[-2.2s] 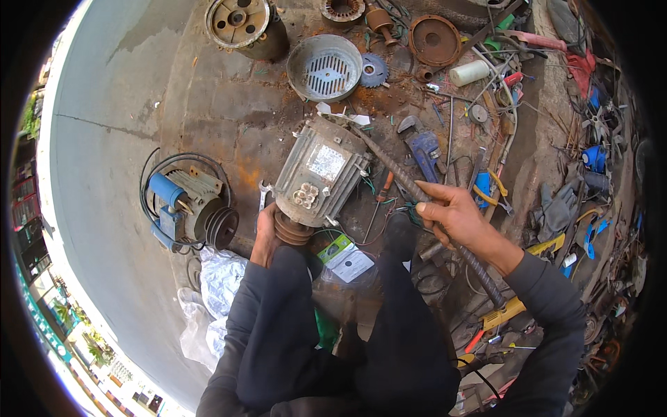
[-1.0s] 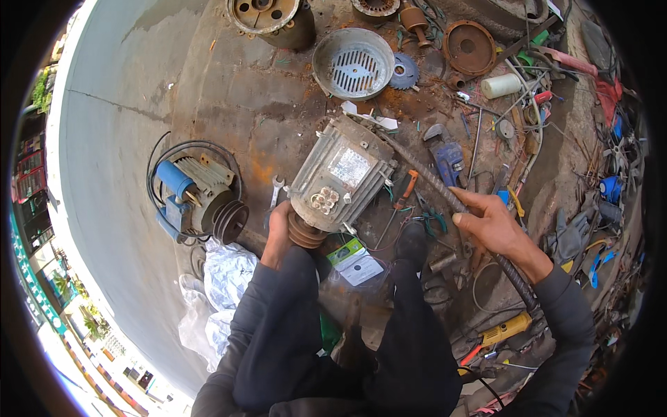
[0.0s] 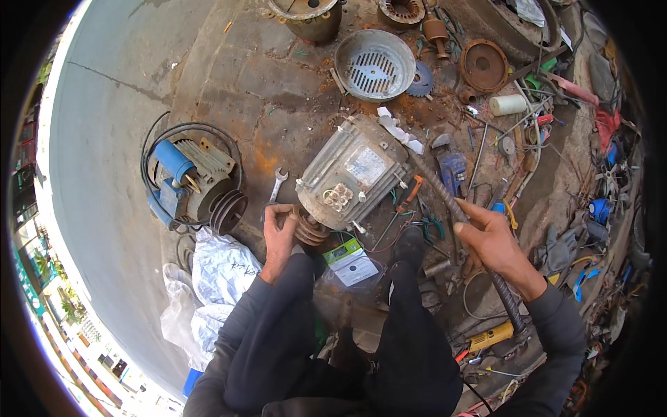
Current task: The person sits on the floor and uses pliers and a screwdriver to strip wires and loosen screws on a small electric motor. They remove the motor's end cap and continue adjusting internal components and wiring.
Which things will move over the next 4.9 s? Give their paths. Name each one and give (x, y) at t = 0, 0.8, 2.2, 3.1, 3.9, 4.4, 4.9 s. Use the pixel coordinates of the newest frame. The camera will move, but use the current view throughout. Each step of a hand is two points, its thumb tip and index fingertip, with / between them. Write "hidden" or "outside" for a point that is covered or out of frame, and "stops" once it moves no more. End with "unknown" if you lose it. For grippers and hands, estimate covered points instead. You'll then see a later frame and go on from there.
ribbed steel pry bar: (462, 220) (451, 210) (436, 218) stops
white plastic fan impeller: (400, 130) (392, 87) (383, 91) (370, 56) stops
left hand: (297, 215)/(293, 207) (300, 206)/(306, 203) (297, 203)/(311, 203) (298, 203)/(310, 203) (308, 220)/(301, 203) (293, 201)/(309, 199) (292, 202)/(306, 197)
right hand: (457, 229)/(456, 203) (452, 224)/(457, 199) (404, 94)/(406, 87) (425, 148)/(422, 147) (408, 173)/(404, 176) (406, 174)/(403, 174) (403, 173)/(398, 174)

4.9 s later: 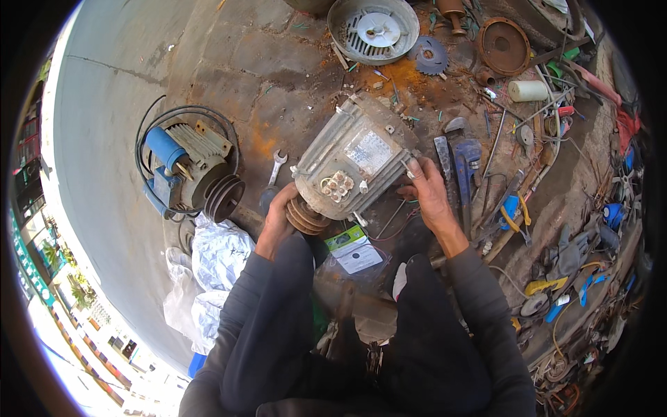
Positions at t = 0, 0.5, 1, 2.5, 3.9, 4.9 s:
grey electric motor with rusty pulley: (354, 160) (353, 161) (354, 134) (340, 131) (329, 126) (323, 105)
left hand: (293, 186)/(308, 181) (295, 185)/(313, 183) (297, 168)/(310, 167) (293, 132)/(317, 122) (329, 170)/(323, 144) (322, 184)/(328, 181)
right hand: (413, 160)/(407, 159) (416, 159)/(414, 163) (419, 125)/(412, 128) (358, 73)/(358, 80) (383, 172)/(372, 174) (477, 205)/(477, 203)

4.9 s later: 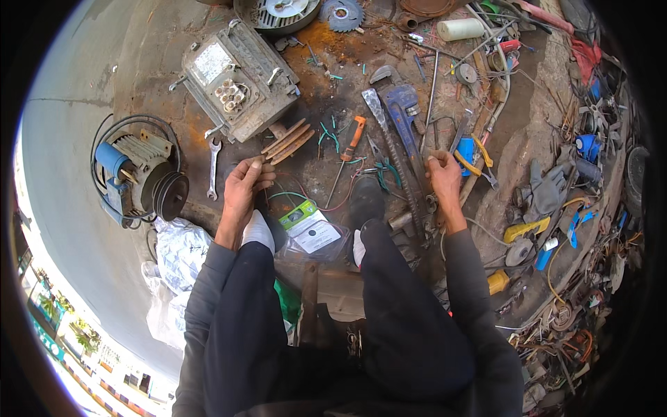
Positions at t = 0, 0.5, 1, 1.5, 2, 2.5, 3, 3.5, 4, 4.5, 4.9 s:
T-handle socket wrench: (431, 94) (431, 95) (443, 119) (345, 141) (319, 139) (275, 153) (246, 170) (250, 168) (329, 144) (331, 146) (331, 149)
small silver screw: hidden hidden hidden hidden hidden (319, 65) (311, 38) hidden hidden hidden hidden
left hand: (256, 162)/(264, 159) (277, 170)/(284, 168) (321, 199)/(327, 202) (349, 137)/(383, 147) (275, 137)/(305, 140) (268, 139)/(302, 144) (258, 145)/(285, 150) (278, 139)/(305, 148) (339, 119)/(353, 139) (340, 127)/(354, 143) (340, 131)/(351, 147)
right hand: (429, 156)/(430, 155) (431, 99)/(442, 101) (451, 102)/(445, 114) (425, 125)/(403, 120) (320, 101)/(321, 86) (324, 69)/(314, 59) (310, 37)/(311, 38) (409, 66)/(384, 68) (433, 180)/(412, 184) (401, 190)/(387, 202) (397, 193)/(384, 203)

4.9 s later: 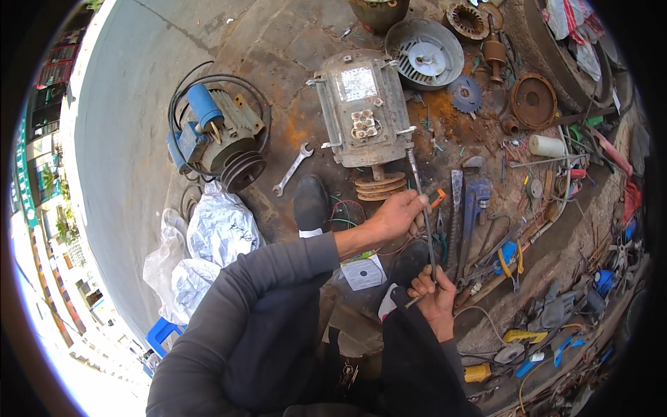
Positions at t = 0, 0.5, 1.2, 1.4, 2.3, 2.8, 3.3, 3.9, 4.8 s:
T-handle socket wrench: (425, 214) (417, 205) (418, 210) (417, 210) (418, 208) (419, 211) (413, 205) (420, 210) (426, 210)
left hand: (426, 197)/(427, 213) (422, 195)/(420, 209) (411, 287)/(406, 277) (408, 284)/(404, 282) (406, 268)/(417, 264) (413, 266)/(418, 266) (422, 242)/(417, 247) (422, 246)/(434, 233) (432, 250)/(443, 237)
right hand: (443, 266)/(429, 271) (428, 260)/(419, 264) (426, 254)/(411, 260) (444, 251)/(431, 255) (424, 281)/(421, 280) (426, 272)/(414, 274) (412, 270)/(413, 258) (416, 208)/(415, 210) (420, 197)/(424, 200)

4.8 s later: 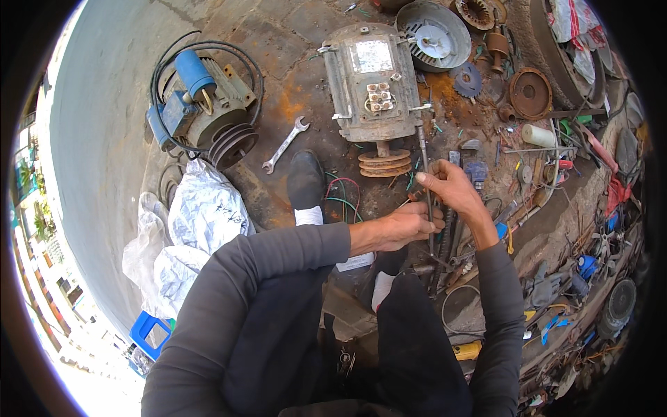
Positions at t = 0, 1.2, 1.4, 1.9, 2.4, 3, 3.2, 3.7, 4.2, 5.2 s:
T-handle socket wrench: (427, 190) (430, 192) (428, 190) (434, 190) (426, 217) (411, 240) (405, 248) (360, 198) (338, 197) (341, 198)
rusty bolt: hidden hidden hidden hidden (402, 142) (312, 116) stops
left hand: (433, 230)/(443, 217) (434, 226)/(443, 217) (433, 224)/(441, 216) (442, 228)/(444, 232) (432, 232)/(431, 230) (419, 236)/(422, 232) (413, 231)/(418, 228) (371, 223)/(371, 231) (352, 207)/(353, 215) (354, 206)/(354, 215)
right hand: (423, 176)/(425, 179) (421, 180)/(429, 180) (424, 155)/(428, 157) (426, 144)/(434, 149) (401, 147)/(404, 144) (307, 140)/(303, 145) (366, 202)/(360, 188) (382, 258)/(384, 222) (409, 163)/(382, 156) (420, 175)/(387, 175)

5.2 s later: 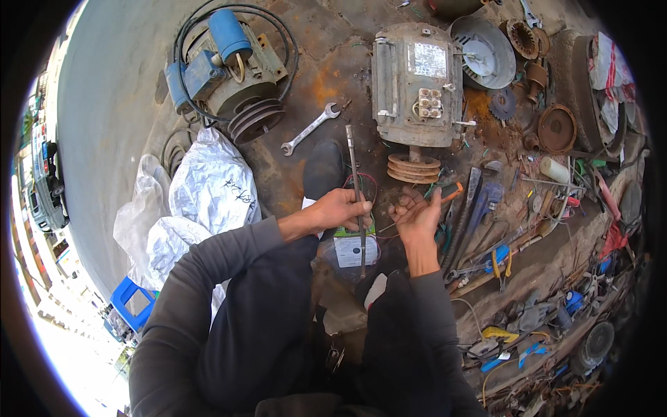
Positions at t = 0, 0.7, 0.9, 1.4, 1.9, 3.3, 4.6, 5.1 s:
T-handle socket wrench: (357, 193) (356, 191) (360, 192) (369, 198) (369, 190) (380, 193) stops
left hand: (370, 203)/(367, 212) (369, 205)/(366, 214) (371, 207)/(368, 214) (377, 217)/(374, 224) (381, 218)/(378, 224) (386, 221)/(381, 224) (377, 236)/(362, 241) (384, 234)/(372, 245)
right hand: (440, 185)/(406, 178) (430, 181)/(401, 174) (417, 174)/(434, 160) (388, 223)/(386, 212) (384, 251)/(377, 238) (380, 245)/(363, 247) (361, 253)/(356, 243) (367, 250)/(368, 246)

